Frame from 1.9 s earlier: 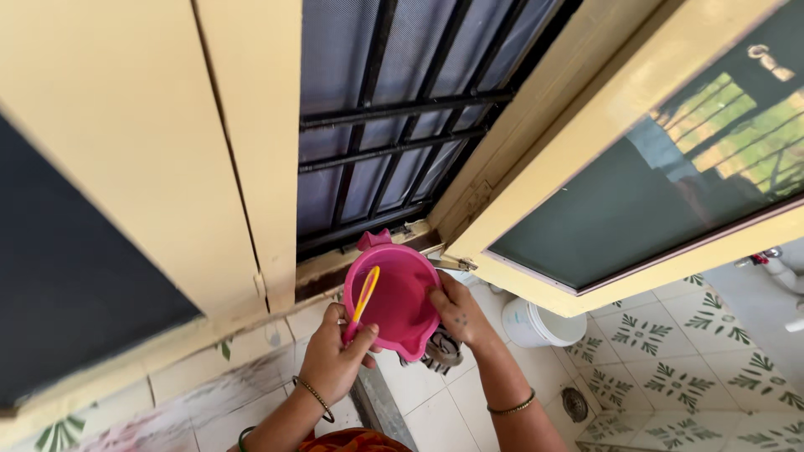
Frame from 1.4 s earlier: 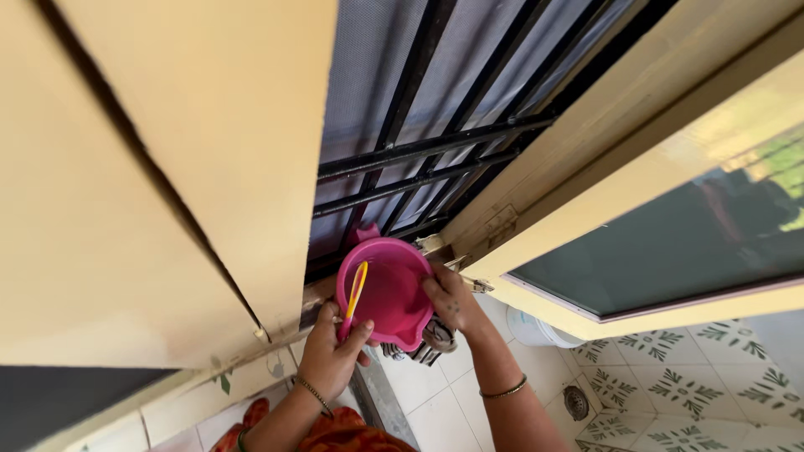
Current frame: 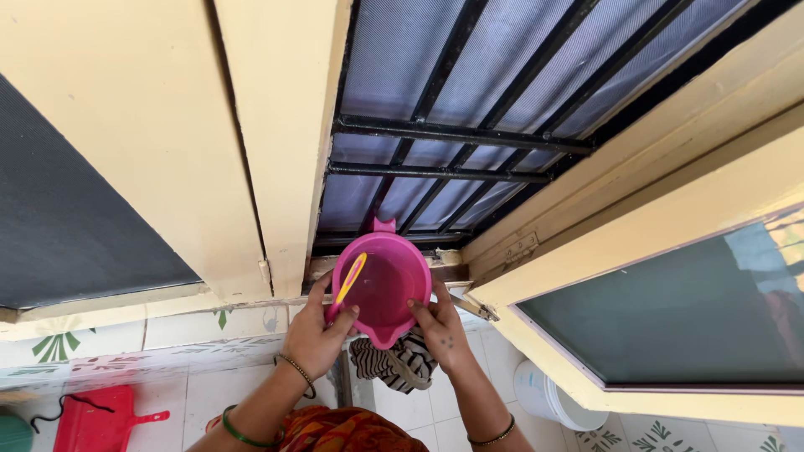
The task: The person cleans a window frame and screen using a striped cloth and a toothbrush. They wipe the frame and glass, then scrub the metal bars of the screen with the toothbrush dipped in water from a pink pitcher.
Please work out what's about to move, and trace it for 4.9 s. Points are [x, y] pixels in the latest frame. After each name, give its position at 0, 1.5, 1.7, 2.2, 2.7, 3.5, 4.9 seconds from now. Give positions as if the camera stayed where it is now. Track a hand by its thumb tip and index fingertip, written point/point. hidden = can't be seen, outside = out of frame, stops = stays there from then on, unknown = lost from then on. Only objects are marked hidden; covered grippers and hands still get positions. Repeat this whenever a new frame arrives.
pink plastic pitcher: [382, 282] [277, 286] stops
yellow and pink toothbrush: [344, 290] [530, 351] [534, 359] [526, 342] [409, 292] [380, 316] [463, 198]
black and white striped cloth: [393, 362] [468, 307] [446, 283] [461, 282] [366, 303] stops
left hand: [353, 309]/[334, 274] [454, 313]/[440, 300] [473, 295]/[447, 264] [468, 326]/[456, 281] [408, 379]/[407, 346] [345, 295]/[340, 250] [350, 221]/[362, 142]
right hand: [412, 301]/[418, 276] [566, 308]/[538, 312] [577, 321]/[552, 329] [558, 330]/[548, 326] [419, 293]/[419, 282] [412, 352]/[406, 319] [448, 269]/[457, 215]

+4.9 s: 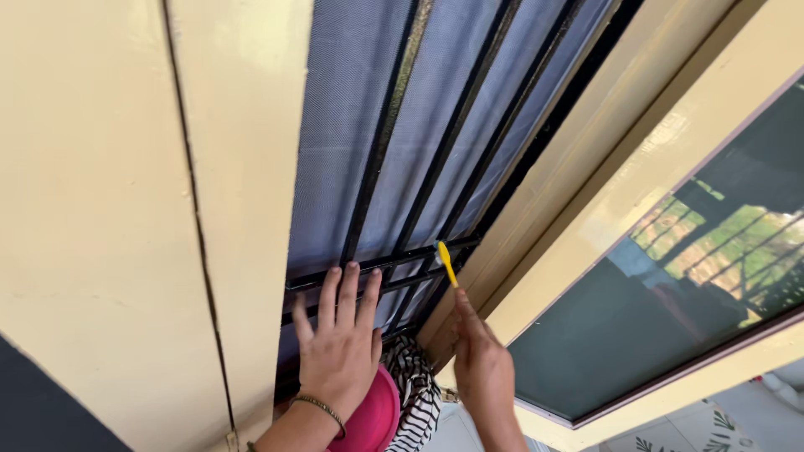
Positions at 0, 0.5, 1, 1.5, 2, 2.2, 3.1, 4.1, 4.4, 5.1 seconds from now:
yellow and pink toothbrush: [454, 281] [420, 293] [478, 271] [402, 234] [422, 192] [391, 267] [385, 259] [486, 190] [467, 210] [470, 213]
left hand: [377, 328]/[373, 268] [368, 315]/[372, 268] [358, 311]/[366, 269] [359, 321]/[367, 269] [358, 321]/[363, 266] [357, 320]/[363, 266] [354, 312]/[357, 263] [418, 288]/[424, 245] [415, 275]/[419, 254] [412, 276]/[414, 252]
right hand: [460, 340]/[453, 296] [448, 342]/[446, 296] [466, 320]/[478, 285] [444, 273]/[423, 239] [457, 237]/[443, 209] [439, 271]/[421, 249] [437, 270]/[411, 239] [517, 237]/[507, 203] [506, 245]/[497, 217] [507, 244]/[497, 217]

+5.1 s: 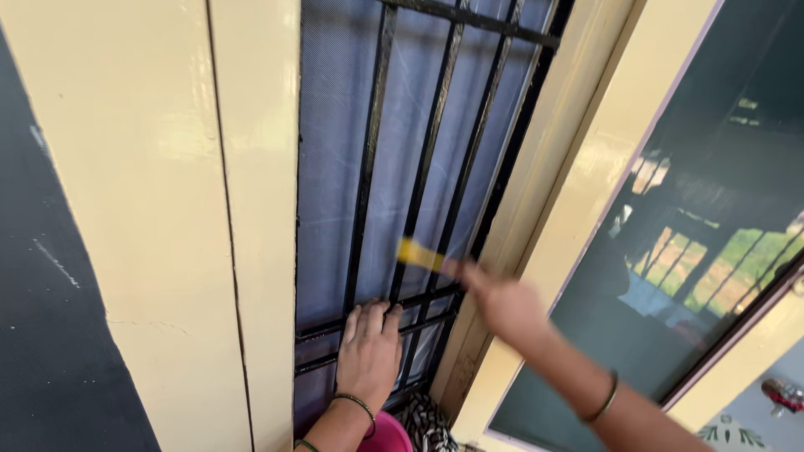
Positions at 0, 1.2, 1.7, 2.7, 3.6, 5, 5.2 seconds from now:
yellow and pink toothbrush: [440, 264] [443, 301] [439, 314] [452, 242] [422, 327] [477, 264] [474, 247]
left hand: [397, 330]/[395, 307] [417, 320]/[421, 300] [410, 321]/[415, 305] [405, 322]/[411, 299] [408, 323]/[408, 306] [406, 328]/[416, 296] [406, 331]/[416, 297]
right hand: [477, 286]/[464, 263] [489, 322]/[462, 280] [471, 342]/[465, 319] [448, 246]/[444, 234] [419, 316]/[420, 308] [496, 284]/[502, 271] [495, 266]/[500, 255]

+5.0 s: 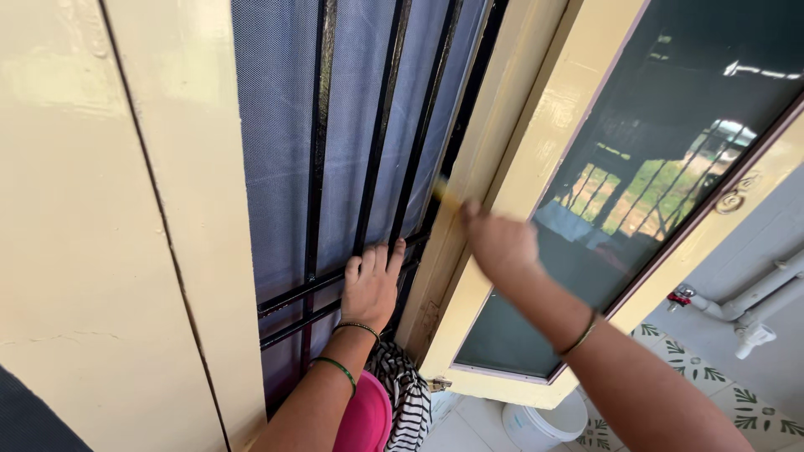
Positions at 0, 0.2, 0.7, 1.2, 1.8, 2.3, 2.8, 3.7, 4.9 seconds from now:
yellow and pink toothbrush: [456, 203] [454, 187] [471, 155] [476, 142] [422, 238] [420, 250] [404, 278] [309, 340] [421, 248]
left hand: [387, 271]/[396, 239] [388, 274]/[396, 240] [385, 271]/[396, 242] [383, 269]/[393, 240] [386, 261]/[388, 235] [384, 262]/[388, 235] [368, 323]/[375, 287] [310, 387]/[280, 353] [368, 277]/[370, 243]
right hand: [476, 222]/[481, 210] [475, 205]/[479, 194] [487, 192]/[490, 173] [496, 184]/[495, 169] [428, 267]/[435, 254] [421, 275]/[428, 271] [401, 302]/[409, 297] [331, 359]/[332, 351] [431, 265]/[435, 263]

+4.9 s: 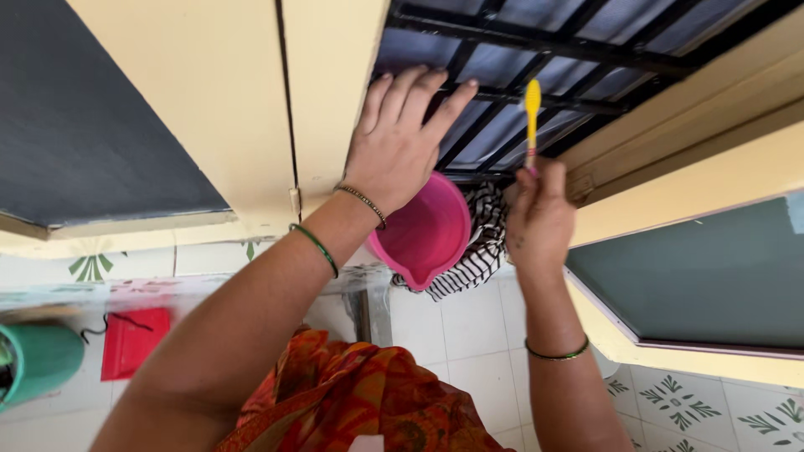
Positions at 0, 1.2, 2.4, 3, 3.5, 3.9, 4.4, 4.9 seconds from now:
yellow and pink toothbrush: [531, 141] [552, 166] [408, 240] [435, 281] [516, 87] outside outside hidden
left hand: [435, 131]/[468, 81] [435, 155]/[454, 109] [416, 153]/[448, 101] [395, 176]/[421, 112] [404, 154]/[423, 103] outside outside unknown
right hand: [528, 171]/[534, 172] [528, 186]/[528, 191] [429, 254]/[429, 247] [453, 293]/[464, 288] [524, 137]/[504, 130] outside outside unknown

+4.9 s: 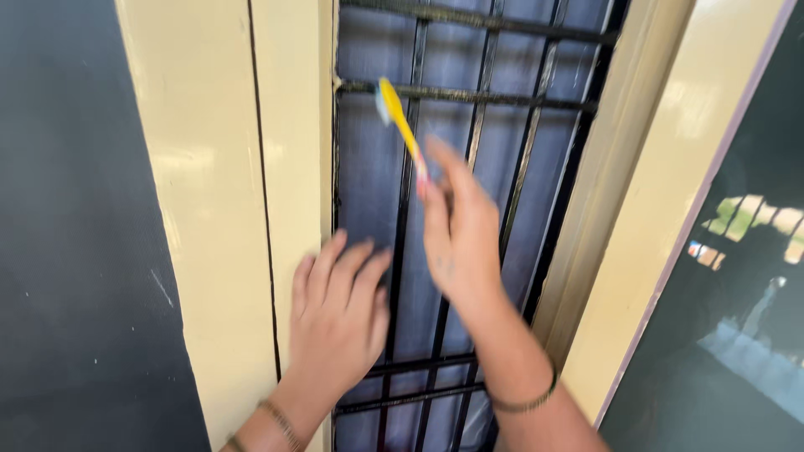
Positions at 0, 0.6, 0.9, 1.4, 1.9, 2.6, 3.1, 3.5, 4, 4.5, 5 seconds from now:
yellow and pink toothbrush: [415, 153] [416, 105] [458, 116] [557, 120] [625, 122] [487, 29] [542, 36] [532, 37] [590, 33] [607, 41] [563, 45]
left hand: [377, 295]/[382, 255] [422, 191]/[389, 110] [462, 162]/[438, 75] [499, 159]/[517, 85] [506, 151]/[515, 82] [469, 51]/outside [479, 51]/outside [496, 68]/[452, 17] [572, 132]/[511, 83] [567, 149]/[518, 92] [560, 109]/[501, 46]
right hand: [427, 188]/[420, 161] [456, 155]/[440, 115] [495, 165]/[486, 123] [577, 173]/[579, 138] [624, 159]/[630, 133] [489, 85]/[495, 41] [548, 65]/[547, 31] [542, 71]/[537, 39] [594, 86]/[596, 49] [611, 93]/[624, 66] [559, 95]/[562, 69]

